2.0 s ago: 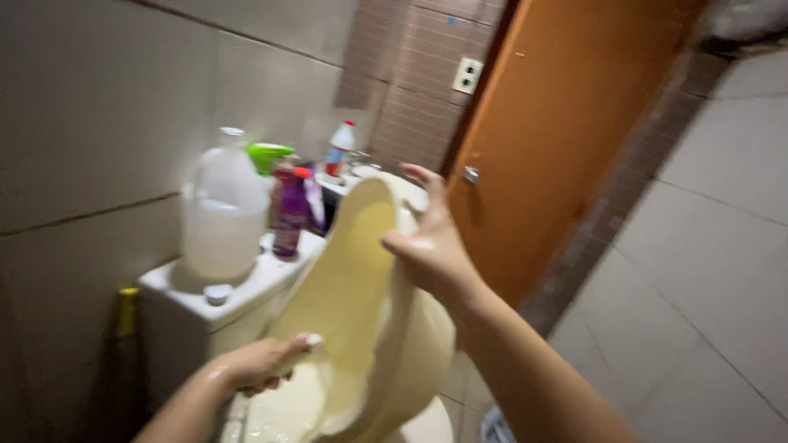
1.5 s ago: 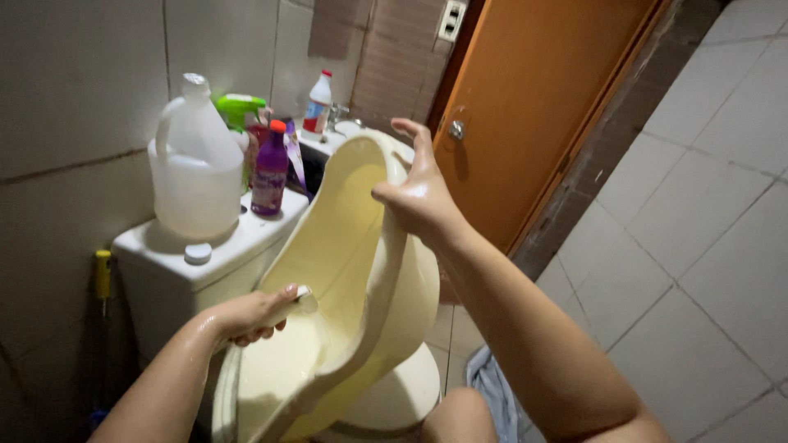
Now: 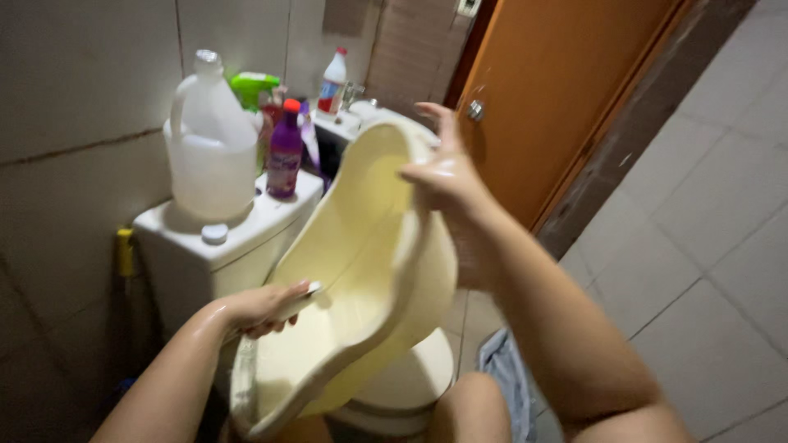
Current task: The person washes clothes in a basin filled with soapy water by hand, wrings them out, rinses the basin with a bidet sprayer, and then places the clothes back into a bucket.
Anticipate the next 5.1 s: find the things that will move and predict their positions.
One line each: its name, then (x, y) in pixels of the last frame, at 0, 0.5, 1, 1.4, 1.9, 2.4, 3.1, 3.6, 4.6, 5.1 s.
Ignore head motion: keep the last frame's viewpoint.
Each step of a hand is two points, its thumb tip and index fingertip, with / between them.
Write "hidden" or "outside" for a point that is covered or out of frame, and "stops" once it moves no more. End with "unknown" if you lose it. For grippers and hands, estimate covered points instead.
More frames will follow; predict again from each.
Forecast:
cream plastic baby bath basin: (348, 289) (375, 308) (389, 310) (388, 300) stops
white bidet sprayer: (299, 298) (339, 305) (385, 309) (407, 311) (382, 310) (362, 354) (359, 342) (358, 345) (370, 333) (367, 335)
left hand: (307, 283)/(289, 324) (347, 290)/(328, 325) (390, 299)/(373, 329) (411, 299)/(400, 331) (389, 305)/(368, 327) (374, 349)/(348, 364) (366, 336)/(344, 356) (367, 340)/(344, 357) (376, 329)/(356, 349) (349, 327)/(341, 340)
right hand: (407, 175)/(422, 110) (480, 268)/(493, 236) (489, 338)/(500, 325) (394, 340)/(391, 339) (383, 346)/(386, 351) (393, 416)/(377, 354) (390, 407)/(378, 351) (393, 405)/(381, 349) (389, 404)/(377, 352) (386, 414)/(383, 358)

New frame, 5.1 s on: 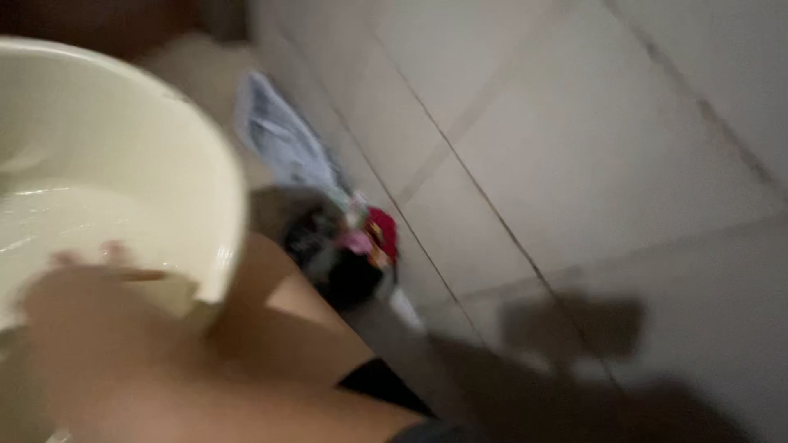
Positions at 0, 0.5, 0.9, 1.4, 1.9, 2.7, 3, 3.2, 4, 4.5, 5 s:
white bidet sprayer: (74, 300) (69, 308) (65, 315) (42, 274) (130, 279) (147, 277) (148, 265) (146, 275) (135, 276) (157, 244) (119, 283)
bunch of small green and pink garments: (356, 228) (356, 228) (356, 228) (380, 229) (392, 230) (420, 215) (379, 158) (186, 196) (90, 190) stops
bunch of light blue and black garments: hidden hidden hidden hidden hidden (360, 287) (360, 287) (360, 287) (385, 297) (399, 120) (147, 253)
right hand: (219, 337)/(158, 270) (171, 357)/(102, 298) (174, 335)/(121, 280) (208, 182)/(194, 156) (384, 242)/(393, 221) (422, 230)/(429, 206) (381, 205)/(380, 158) (252, 261)/(213, 190) (379, 295)/(389, 285) (412, 150)/(423, 112) (339, 178)/(347, 155)

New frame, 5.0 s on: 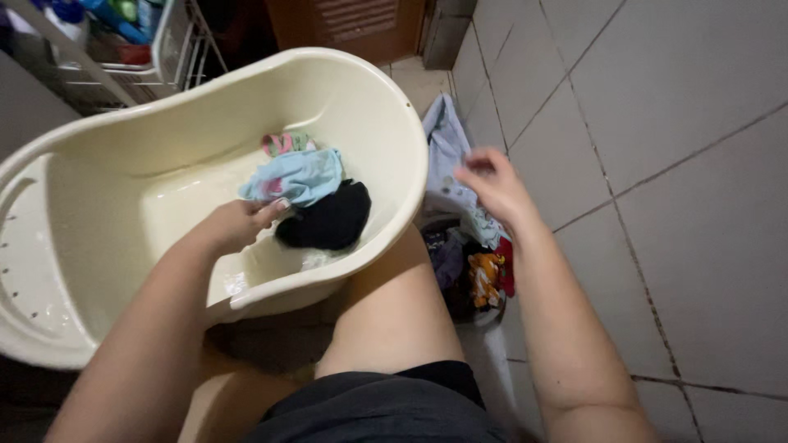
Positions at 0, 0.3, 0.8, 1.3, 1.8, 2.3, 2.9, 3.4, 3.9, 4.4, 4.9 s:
white bidet sprayer: (273, 208) (310, 183) (298, 197) (305, 201) (316, 188) (232, 181) (275, 167) (287, 180) (278, 200) (298, 176) (284, 160)
bunch of orange, black-yellow, red and pale blue clothes: (488, 268) (488, 268) (488, 268) (489, 253) (538, 220) (315, 118) (246, 144) stops
bunch of purple and navy patterned clothes: (446, 258) (446, 258) (446, 258) (446, 258) (446, 258) (446, 258) (446, 258) (446, 258) (457, 240) (483, 243) (460, 94)
left hand: (287, 204)/(272, 223) (307, 182)/(306, 209) (303, 193)/(296, 223) (309, 195)/(301, 224) (319, 184)/(314, 211) (250, 180)/(256, 200) (274, 163)/(277, 179) (289, 172)/(279, 200) (280, 192)/(273, 219) (303, 170)/(293, 191) (282, 152)/(289, 181)
right hand: (456, 178)/(468, 161) (472, 276)/(498, 246) (461, 281)/(472, 237) (474, 278)/(477, 254) (551, 236)/(577, 199) (359, 105)/(374, 39) (420, 142)/(427, 109) (425, 283)/(455, 243) (448, 264)/(444, 252) (488, 258)/(496, 241) (497, 101)/(527, 51)

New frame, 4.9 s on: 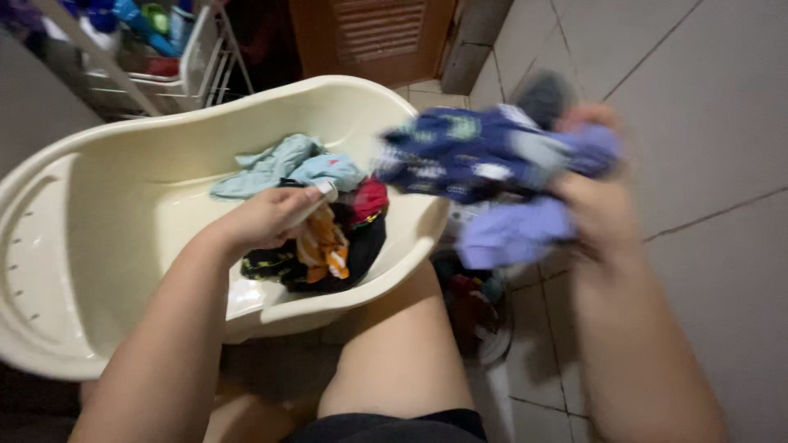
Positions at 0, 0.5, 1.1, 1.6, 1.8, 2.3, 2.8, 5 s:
white bidet sprayer: (314, 197) (289, 197) (271, 210) (257, 231) (252, 240) (297, 208) (299, 192) hidden
bunch of purple and navy patterned clothes: (499, 178) (337, 224) (355, 226) stops
bunch of black, brown and pale pink clothes: (468, 302) (468, 302) (468, 302) (473, 315) (473, 311) (502, 307) (564, 183) hidden
bunch of teal, light blue and dark green clothes: hidden hidden hidden hidden hidden (466, 294) (466, 294) (450, 320)
left hand: (314, 191)/(315, 216) (284, 188)/(290, 209) (298, 200)/(291, 224) (287, 211)/(277, 236) (288, 208)/(279, 233) (300, 195)/(293, 224) (298, 184)/(309, 198) unknown
right hand: (530, 173)/(564, 130) (342, 223)/(346, 150) (432, 327)/(461, 286) (431, 331)/(442, 302) (440, 325)/(448, 302) (498, 324)/(530, 293) (542, 211)/(558, 152) (457, 334)/(464, 315)

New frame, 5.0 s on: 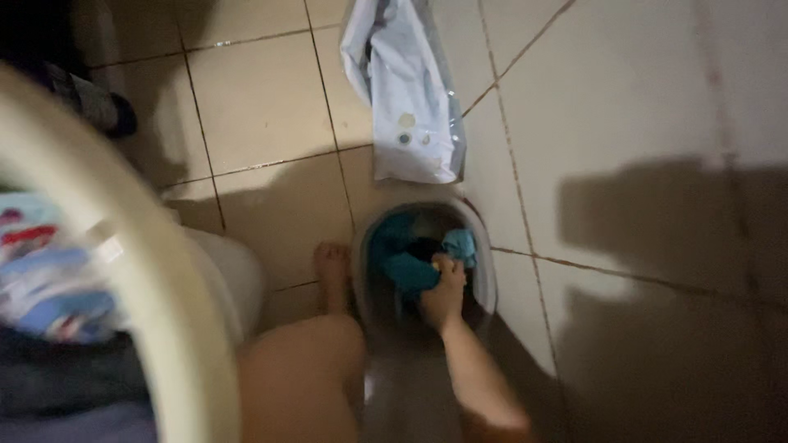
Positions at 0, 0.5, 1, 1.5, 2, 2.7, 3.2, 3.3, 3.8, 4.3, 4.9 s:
bunch of teal, light blue and dark green clothes: (419, 265) (516, 414) hidden hidden hidden hidden hidden hidden hidden hidden hidden
right hand: (431, 280)/(436, 256) (570, 330)/(606, 282) unknown

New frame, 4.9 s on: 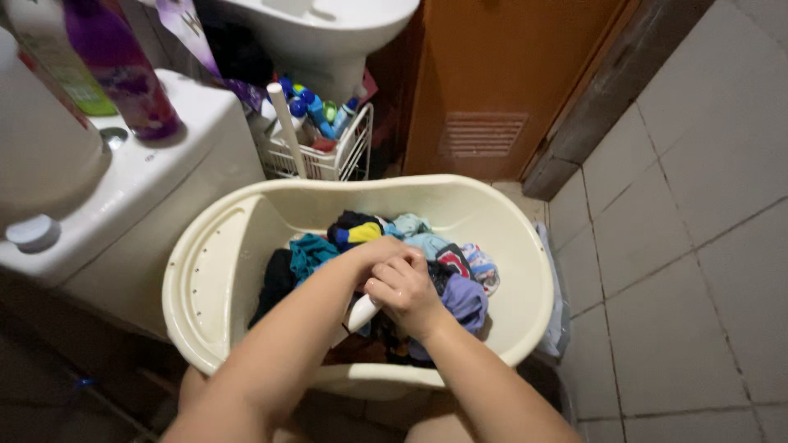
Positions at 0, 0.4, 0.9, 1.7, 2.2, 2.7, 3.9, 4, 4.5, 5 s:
white bidet sprayer: (366, 308) (373, 312) (371, 315) (384, 285) (394, 272) (395, 272) (339, 260) (335, 259) (360, 275) (353, 285)
bunch of teal, light blue and dark green clothes: (315, 258) (315, 258) (315, 258) (315, 258) (315, 258) (315, 258) (315, 258) (315, 258) (342, 283) (332, 286)
yellow and navy striped garment: (359, 231) (359, 231) (359, 231) (359, 231) (359, 231) (359, 231) (272, 362) (260, 310) stops
left hand: (417, 262)/(420, 271) (417, 281)/(421, 279) (410, 275)/(413, 276) (384, 264)/(386, 272) (396, 259)/(374, 293) (394, 266)/(376, 295) (332, 260)/(313, 284) (329, 262)/(311, 287) (352, 277)/(331, 305) (346, 284)/(325, 311)
right hand: (372, 290)/(373, 291) (369, 287)/(381, 292) (371, 289)/(382, 291) (396, 282)/(391, 268) (395, 283)/(399, 253) (422, 248)/(410, 255) (257, 337)/(249, 313) (298, 338)/(292, 319) (394, 285)/(392, 262) (377, 285)/(369, 261)

